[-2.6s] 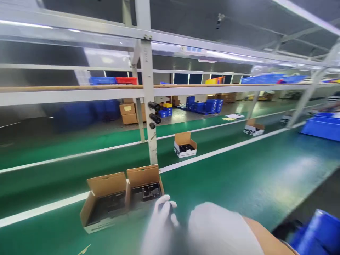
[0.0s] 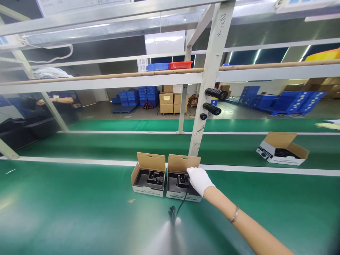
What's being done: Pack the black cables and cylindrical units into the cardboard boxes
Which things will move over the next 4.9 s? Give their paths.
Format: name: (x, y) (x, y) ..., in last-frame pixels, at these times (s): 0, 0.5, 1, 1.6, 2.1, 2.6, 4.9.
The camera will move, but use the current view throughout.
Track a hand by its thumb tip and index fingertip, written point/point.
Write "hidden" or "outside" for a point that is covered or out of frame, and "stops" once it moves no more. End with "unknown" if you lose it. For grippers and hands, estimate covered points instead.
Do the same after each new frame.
open cardboard box with black tray: (183, 179) (195, 190) (195, 190) (192, 199) (189, 194) (191, 193) (256, 151)
black cylindrical unit with cable: (187, 180) (196, 190) (194, 196) (202, 195) (189, 200) (187, 200) hidden
right hand: (194, 178)/(191, 176) (204, 189)/(201, 190) (200, 204)/(194, 200) (208, 192)/(200, 188) (197, 220)/(194, 217) (186, 222)/(183, 220) unknown

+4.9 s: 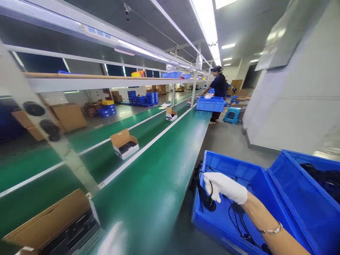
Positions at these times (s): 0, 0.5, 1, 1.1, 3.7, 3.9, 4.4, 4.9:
open cardboard box with black tray: (58, 230) (58, 230) (58, 230) (58, 230) (93, 226) (52, 254) (81, 240) (95, 223)
black cylindrical unit with cable: (205, 195) outside outside outside (72, 248) outside (90, 223) (104, 222)
right hand: (203, 173)/(209, 189) (103, 194)/(112, 199) (52, 138)/(58, 131) (49, 154)/(60, 152) (93, 231)/(86, 220) outside (99, 211)/(93, 215) (104, 227)/(97, 234)

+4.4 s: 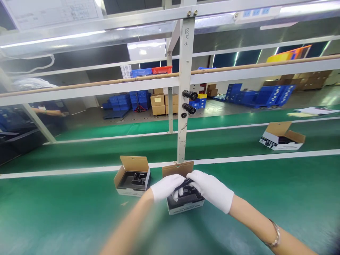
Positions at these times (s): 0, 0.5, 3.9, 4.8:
open cardboard box with black tray: (182, 190) (184, 187) (253, 136) (253, 136)
black cylindrical unit with cable: (186, 185) (186, 192) hidden hidden
black cylindrical unit with cable: hidden hidden (330, 235) (146, 206)
left hand: (184, 179)/(187, 190) (186, 206)/(183, 202) (211, 223)/(214, 217) (147, 205)/(152, 215)
right hand: (193, 183)/(187, 181) (185, 195)/(180, 195) outside (183, 118)/(187, 115)

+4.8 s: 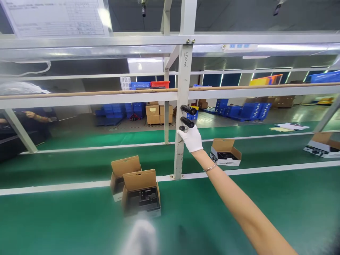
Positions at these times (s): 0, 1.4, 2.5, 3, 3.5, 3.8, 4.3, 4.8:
open cardboard box with black tray: (141, 196) (140, 196) (175, 200) stops
black cylindrical unit with cable: (142, 234) (176, 223) (193, 196) (181, 197) (172, 207) (169, 211) (184, 200) (177, 206)
left hand: (143, 234)/(148, 245) (143, 206)/(143, 199) unknown
right hand: (180, 130)/(184, 127) (176, 225)/(167, 214) (194, 202)/(187, 188) (185, 194)/(183, 194) (176, 211)/(168, 195) (179, 210)/(176, 207) (192, 196)/(190, 199) (189, 211)/(188, 210)

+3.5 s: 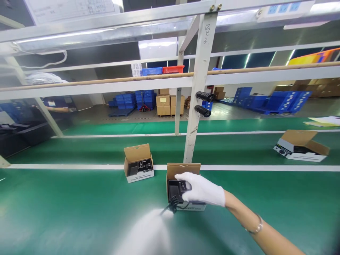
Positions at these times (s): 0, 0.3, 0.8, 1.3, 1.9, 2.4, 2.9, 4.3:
open cardboard box with black tray: (185, 187) (185, 187) (185, 187) (184, 186) (209, 191) (207, 150) (296, 153) (296, 153)
open cardboard box with black tray: (139, 164) (139, 164) (139, 164) (139, 164) (142, 162) (142, 164) (145, 169) (171, 189)
black cylindrical unit with cable: (182, 193) (179, 196) (195, 188) (186, 193) (208, 197) (204, 152) (213, 148) hidden
black cylinder: (205, 96) (205, 96) (205, 96) (205, 96) (205, 96) (205, 96) (206, 95) (203, 110)
right hand: (185, 197)/(178, 182) (189, 196)/(186, 193) (203, 185)/(199, 188) (197, 199)/(196, 198) (217, 211)/(212, 208) (204, 157)/(206, 154) (206, 103)/(206, 92) outside

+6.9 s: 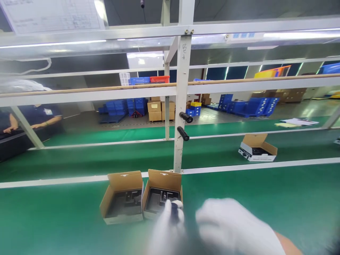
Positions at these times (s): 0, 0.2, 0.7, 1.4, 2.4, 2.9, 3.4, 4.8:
black cylindrical unit with cable: (174, 212) (164, 211) (158, 205) (167, 211) (192, 195) (178, 193) (170, 197) (176, 200)
left hand: (171, 199)/(181, 205) (158, 196)/(168, 208) (156, 191)/(165, 197) (166, 200)/(164, 188) (191, 254)/(194, 249) unknown

